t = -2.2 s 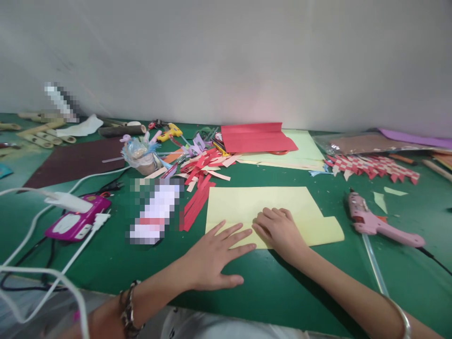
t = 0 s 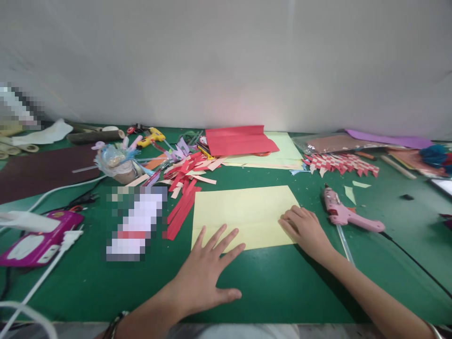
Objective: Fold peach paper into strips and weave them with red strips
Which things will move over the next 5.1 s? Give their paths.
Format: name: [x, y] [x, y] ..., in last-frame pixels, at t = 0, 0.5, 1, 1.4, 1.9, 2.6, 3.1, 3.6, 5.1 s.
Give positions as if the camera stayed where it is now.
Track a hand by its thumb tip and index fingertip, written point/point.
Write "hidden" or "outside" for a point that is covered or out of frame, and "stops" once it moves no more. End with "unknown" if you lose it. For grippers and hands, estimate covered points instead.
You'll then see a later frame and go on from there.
pale yellow paper sheet: [246, 217] [235, 227] [234, 228] [234, 227] [235, 224] [236, 225] [236, 227] [238, 218] [250, 226]
left hand: [240, 297]/[247, 246] [222, 288]/[233, 248] unknown
right hand: [282, 220]/[284, 225] [275, 234]/[274, 241] [285, 235]/[288, 243] [296, 234]/[291, 236] [266, 269]/[256, 241] [309, 292]/[299, 253] [272, 264]/[257, 242] [249, 252]/[242, 245] [287, 225]/[294, 237]

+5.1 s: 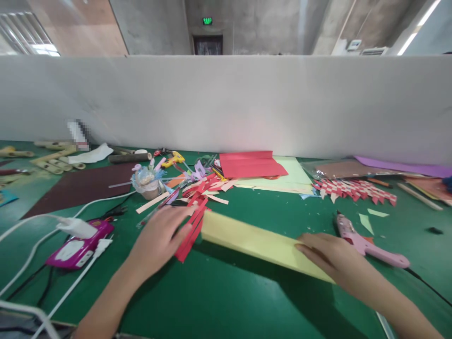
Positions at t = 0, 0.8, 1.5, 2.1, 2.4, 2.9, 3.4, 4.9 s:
pale yellow paper sheet: [263, 245] [261, 209] [245, 259] [250, 249] [260, 242] [271, 239] [290, 235] [262, 245]
left hand: [193, 227]/[199, 214] [253, 234]/[268, 221] [230, 220]/[231, 230] [243, 214]/[245, 220] [261, 203]/[259, 211] [272, 197]/[265, 209] [213, 202]/[214, 214] [248, 222]/[237, 229]
right hand: [298, 246]/[306, 260] [299, 221]/[296, 225] [243, 223]/[253, 233] [253, 215]/[267, 226] [273, 209]/[282, 220] [287, 199]/[289, 212] [323, 200]/[333, 213] [315, 230]/[320, 244]

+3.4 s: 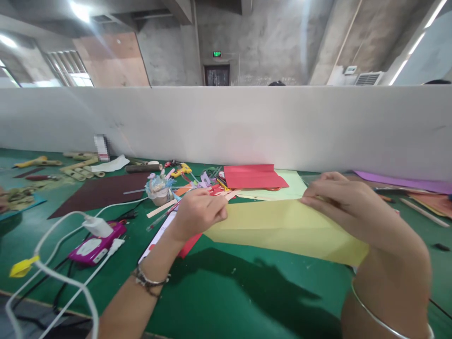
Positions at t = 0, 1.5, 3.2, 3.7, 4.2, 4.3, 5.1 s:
pale yellow paper sheet: [279, 229] [259, 242] [276, 246] [275, 262] [255, 244] [262, 237] [253, 216]
left hand: [218, 202]/[218, 213] [246, 219]/[237, 229] [216, 207]/[216, 213] [274, 254]/[255, 260] [245, 227]/[235, 234] [252, 224]/[240, 229] [247, 240]/[247, 226]
right hand: [303, 200]/[314, 212] [307, 232]/[310, 244] [312, 246]/[315, 257] [291, 254]/[298, 271] [337, 234]/[331, 231] [322, 239]/[316, 227] [270, 238]/[265, 231]

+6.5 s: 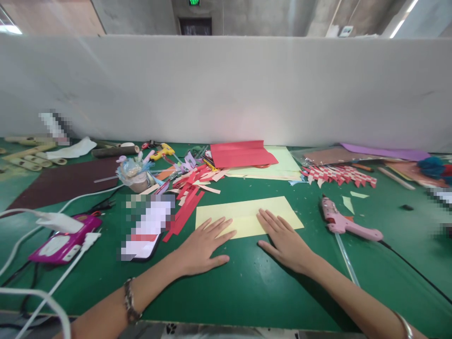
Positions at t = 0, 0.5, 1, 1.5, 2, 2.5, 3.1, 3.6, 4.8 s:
left hand: [230, 262]/[237, 232] [205, 277]/[214, 242] [222, 244]/[225, 220] [229, 225]/[234, 215] [237, 246]/[237, 229] [235, 239]/[235, 244] [235, 256]/[237, 249] [152, 207]/[160, 196] [239, 239]/[231, 243]
right hand: [259, 242]/[255, 215] [273, 239]/[285, 215] [265, 234]/[255, 212] [268, 221]/[265, 225] [262, 240]/[255, 228] [277, 245]/[270, 250] [276, 253]/[264, 252] [275, 252]/[265, 252] [265, 237]/[268, 242]

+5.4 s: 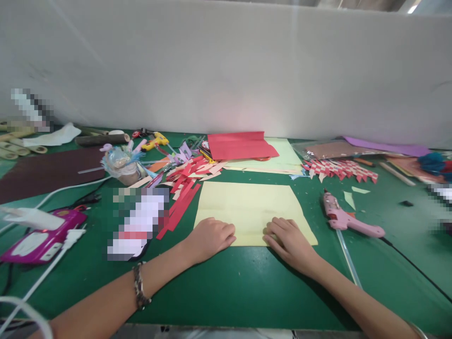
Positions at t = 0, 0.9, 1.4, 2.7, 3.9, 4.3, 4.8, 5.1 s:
red paper sheet: [240, 146] [240, 146] [240, 146] [260, 132] [263, 141] [261, 150] stops
left hand: [234, 237]/[227, 241] [236, 240]/[226, 241] [233, 245]/[225, 243] [228, 254]/[223, 252] [230, 252]/[224, 251] [231, 242]/[226, 248] [232, 239]/[225, 243] [231, 236]/[223, 241]
right hand: [267, 235]/[270, 240] [267, 235]/[270, 240] [250, 191]/[243, 193] [264, 145]/[261, 137] [252, 153]/[247, 149] [247, 189]/[240, 193] [264, 240]/[261, 248] [263, 234]/[267, 242]

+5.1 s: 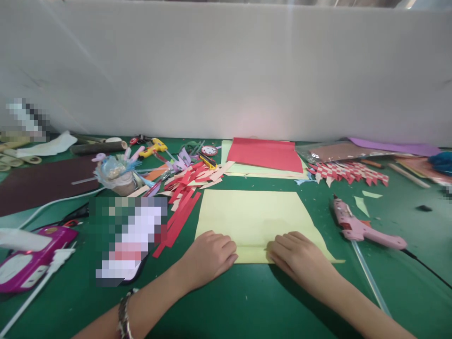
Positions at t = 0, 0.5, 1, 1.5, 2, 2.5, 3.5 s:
left hand: [236, 253]/[227, 259] [234, 247]/[225, 255] [228, 247]/[217, 252] [225, 247]/[213, 253] [212, 246]/[208, 254] [249, 294]/[258, 259] [200, 321]/[215, 261]
right hand: [272, 250]/[276, 259] [272, 247]/[275, 255] [273, 245]/[277, 255] [274, 245]/[278, 255] [274, 245]/[278, 255] [274, 247]/[278, 255] [257, 266]/[249, 246]

